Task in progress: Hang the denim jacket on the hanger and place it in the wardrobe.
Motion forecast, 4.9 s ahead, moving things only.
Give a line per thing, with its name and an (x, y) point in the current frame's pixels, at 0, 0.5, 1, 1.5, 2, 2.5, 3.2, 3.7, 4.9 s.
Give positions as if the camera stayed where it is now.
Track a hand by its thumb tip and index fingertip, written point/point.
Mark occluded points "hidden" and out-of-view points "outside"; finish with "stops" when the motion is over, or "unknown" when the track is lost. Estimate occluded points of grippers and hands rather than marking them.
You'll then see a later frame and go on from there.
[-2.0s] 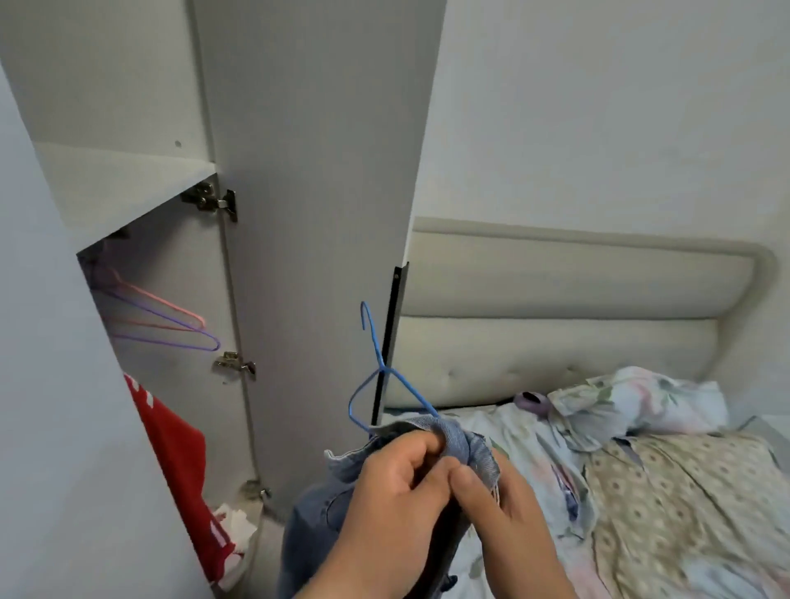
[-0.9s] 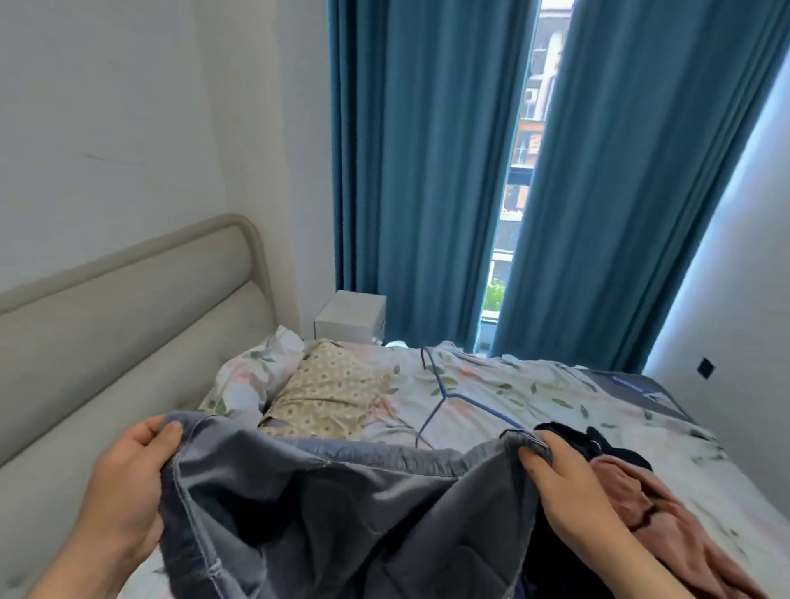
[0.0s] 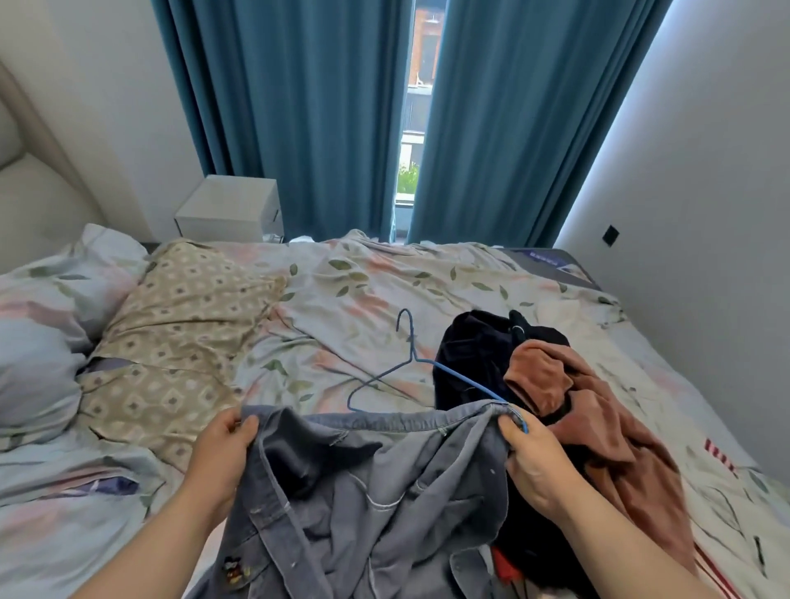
blue denim jacket: (370, 513) (370, 463) (363, 476) (343, 487) (332, 483) (335, 490) (320, 481) (311, 524) (311, 533)
blue wire hanger: (422, 380) (396, 377) (407, 340) (371, 422) (327, 435) (320, 433) stops
left hand: (255, 416)/(269, 418) (288, 419)/(289, 430) (279, 422)/(286, 428) (238, 392)/(250, 386) (290, 423)/(289, 429) (298, 462)/(283, 453) (283, 436)/(282, 437) (303, 558)/(291, 551) outside
right hand: (501, 416)/(483, 406) (457, 394)/(445, 395) (485, 355)/(480, 346) (460, 401)/(448, 401) (394, 428)/(391, 433) (441, 432)/(440, 442) (369, 469)/(362, 464) (419, 526)/(426, 512) (441, 551)/(444, 550)

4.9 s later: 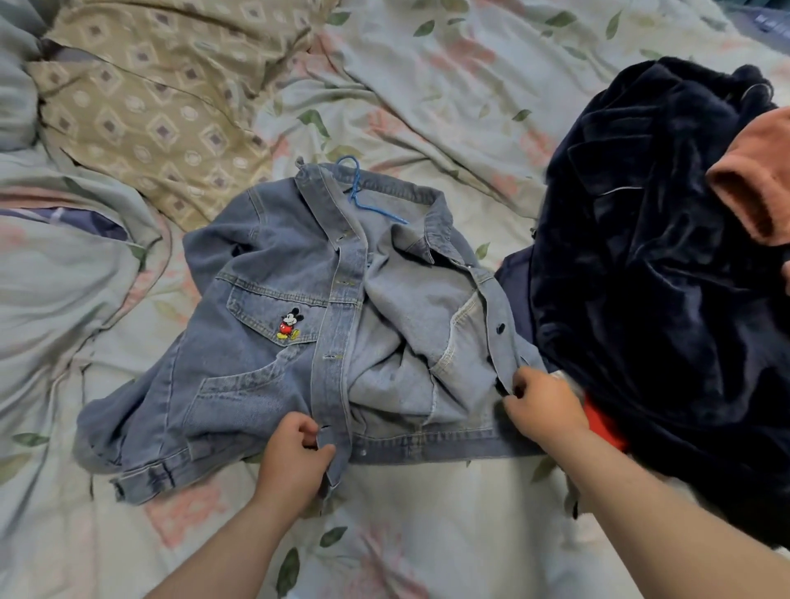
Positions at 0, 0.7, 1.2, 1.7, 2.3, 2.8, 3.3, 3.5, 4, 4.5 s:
blue denim jacket: (339, 333) (314, 340) (309, 348) (312, 354) (314, 351) (314, 347) (310, 344) (313, 342) (315, 342) (313, 332)
left hand: (332, 450)/(319, 439) (306, 446)/(315, 433) (339, 453)/(340, 447) (332, 462)/(360, 455) (366, 453)/(354, 442) (362, 446)/(354, 440) (356, 443)/(357, 444) (356, 442)/(351, 445) (356, 431)/(351, 443) (361, 383)/(354, 394)
right hand: (513, 394)/(518, 395) (349, 439)/(349, 438) (346, 444)/(345, 437) (358, 454)/(361, 443) (357, 428)/(362, 443) (366, 429)/(376, 441) (365, 429)/(368, 440) (365, 428)/(363, 434) (362, 446)/(346, 432) (396, 364)/(382, 358)

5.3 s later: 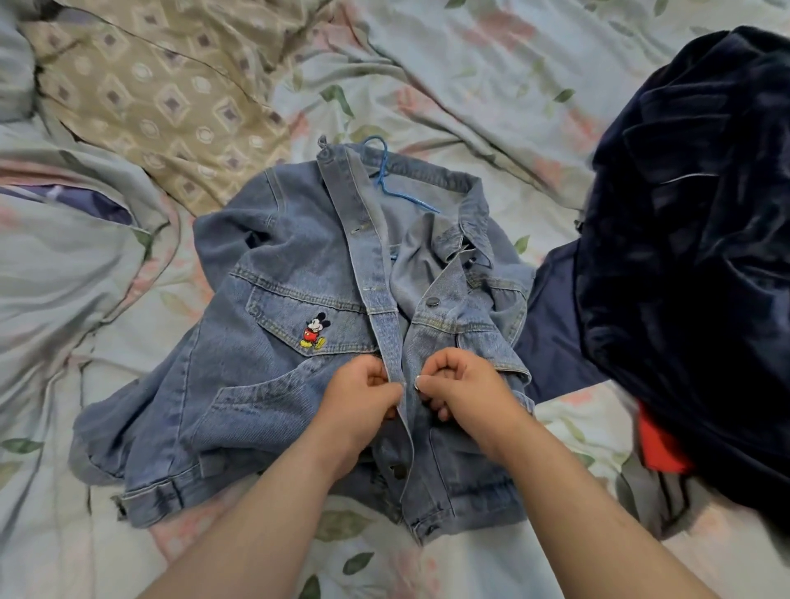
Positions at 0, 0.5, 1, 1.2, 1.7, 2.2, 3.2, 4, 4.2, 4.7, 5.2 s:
left hand: (396, 390)/(400, 387) (401, 398)/(400, 396) (391, 401)/(390, 391) (386, 400)/(388, 391) (406, 399)/(392, 383) (408, 404)/(400, 391) (397, 411)/(400, 395) (394, 409)/(403, 405) (399, 404)/(404, 397) (412, 397)/(400, 398) (394, 397)/(391, 403)
right hand: (419, 384)/(422, 379) (402, 394)/(400, 385) (416, 397)/(409, 383) (415, 400)/(421, 386) (413, 400)/(414, 388) (407, 388)/(409, 401) (411, 406)/(413, 397) (405, 394)/(413, 397) (407, 389)/(409, 400) (398, 407)/(390, 391) (402, 402)/(396, 389)

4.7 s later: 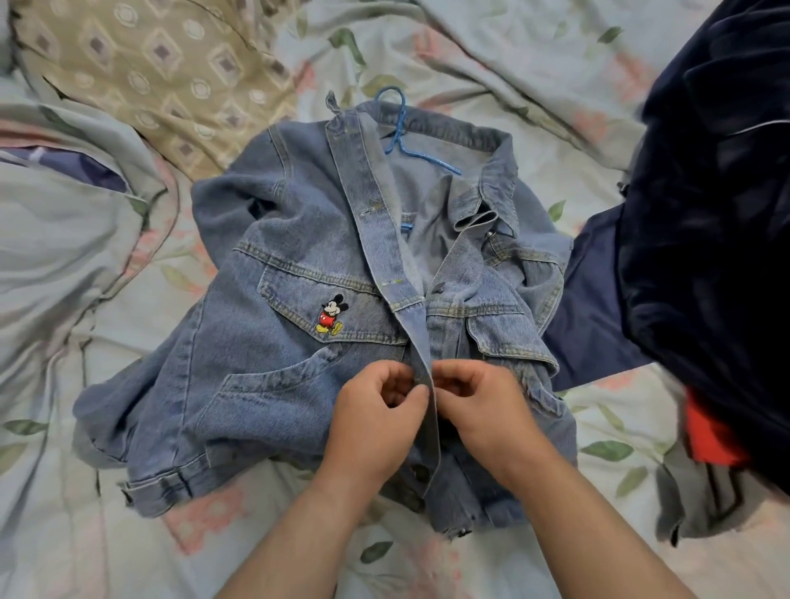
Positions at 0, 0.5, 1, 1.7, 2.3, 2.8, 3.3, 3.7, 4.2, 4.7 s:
blue denim jacket: (370, 325) (370, 324) (370, 325) (369, 327) (369, 326) (371, 324) (387, 295) (398, 319) (411, 332) (409, 339)
left hand: (435, 382)/(421, 383) (415, 381)/(411, 388) (403, 384)/(407, 365) (403, 397)/(416, 378) (428, 378)/(426, 384) (413, 387)/(416, 381) (410, 304)/(414, 295) (396, 300)/(398, 277) (414, 295)/(411, 300) (414, 305)/(427, 303)
right hand: (419, 392)/(410, 375) (423, 387)/(417, 373) (420, 382)/(417, 376) (423, 380)/(424, 382) (433, 377)/(439, 368) (427, 381)/(433, 369) (423, 309)/(420, 310) (428, 294)/(431, 289) (421, 304)/(418, 288) (423, 314)/(436, 296)

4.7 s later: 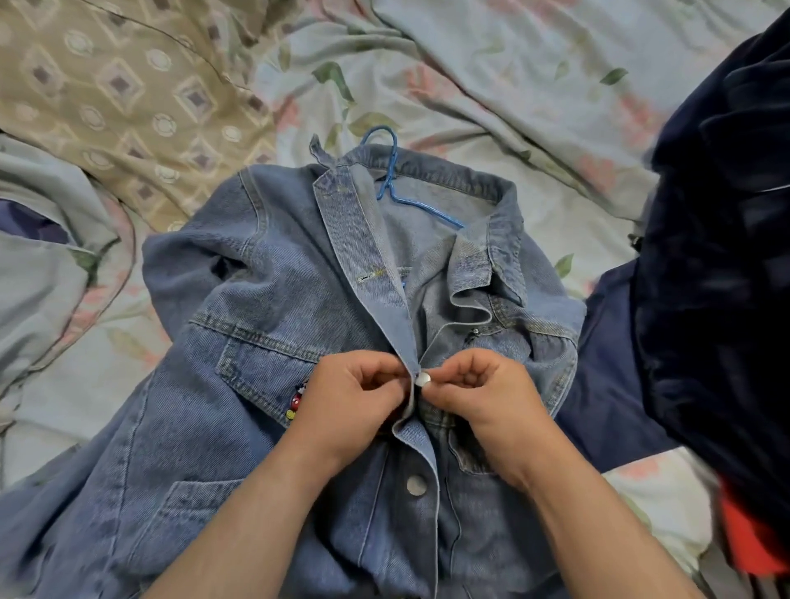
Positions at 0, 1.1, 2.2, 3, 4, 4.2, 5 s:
blue denim jacket: (401, 432) (404, 433) (396, 369) (410, 359) (409, 365) (410, 368) (413, 371)
left hand: (408, 385)/(423, 388) (416, 390)/(420, 381) (428, 311)/(409, 278) (408, 301)/(406, 270) (418, 275)/(429, 269) (433, 279)/(445, 281) (438, 291)/(445, 290)
right hand: (418, 397)/(434, 381) (417, 377)/(416, 363) (484, 203)/(476, 209) (446, 247)/(437, 253) (433, 287)/(431, 279) (437, 296)/(439, 288) (439, 288)/(441, 281)

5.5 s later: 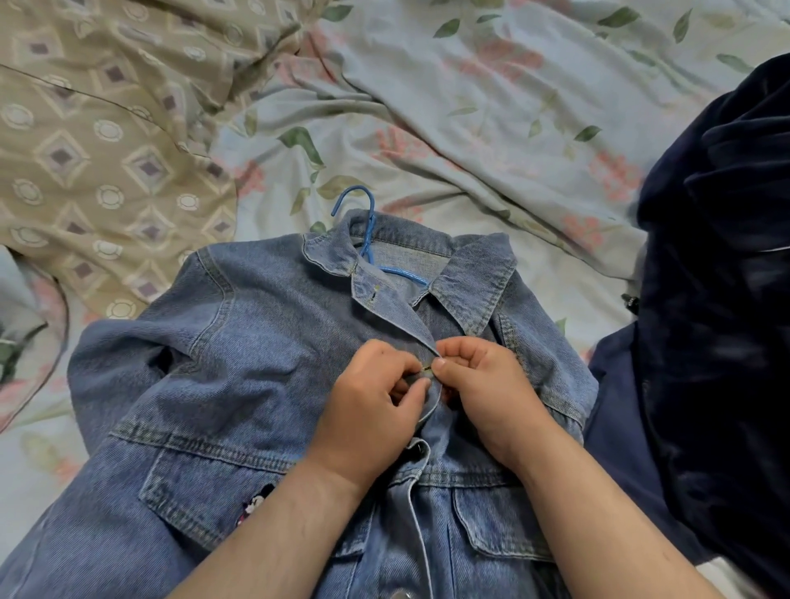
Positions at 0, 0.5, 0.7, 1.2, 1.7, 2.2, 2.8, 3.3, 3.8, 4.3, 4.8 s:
blue denim jacket: (395, 479) (394, 482) (395, 482) (390, 483) (390, 487) (387, 489) (388, 480) (384, 482) (379, 478) (384, 481) (392, 483)
left hand: (420, 378)/(417, 374) (417, 378)/(412, 374) (417, 382)/(412, 379) (378, 387)/(381, 391) (395, 384)/(391, 392) (387, 386)/(393, 406) (411, 378)/(417, 384) (409, 374)/(419, 375) (415, 374)/(423, 375) (418, 382)/(416, 377) (425, 387)/(417, 383)
right hand: (429, 366)/(425, 354) (419, 384)/(417, 391) (422, 383)/(421, 382) (411, 388)/(408, 374) (415, 394)/(402, 375) (411, 387)/(421, 376) (419, 368)/(425, 366) (422, 378)/(427, 367) (422, 374)/(433, 373) (425, 367)/(428, 373) (430, 367)/(430, 372)

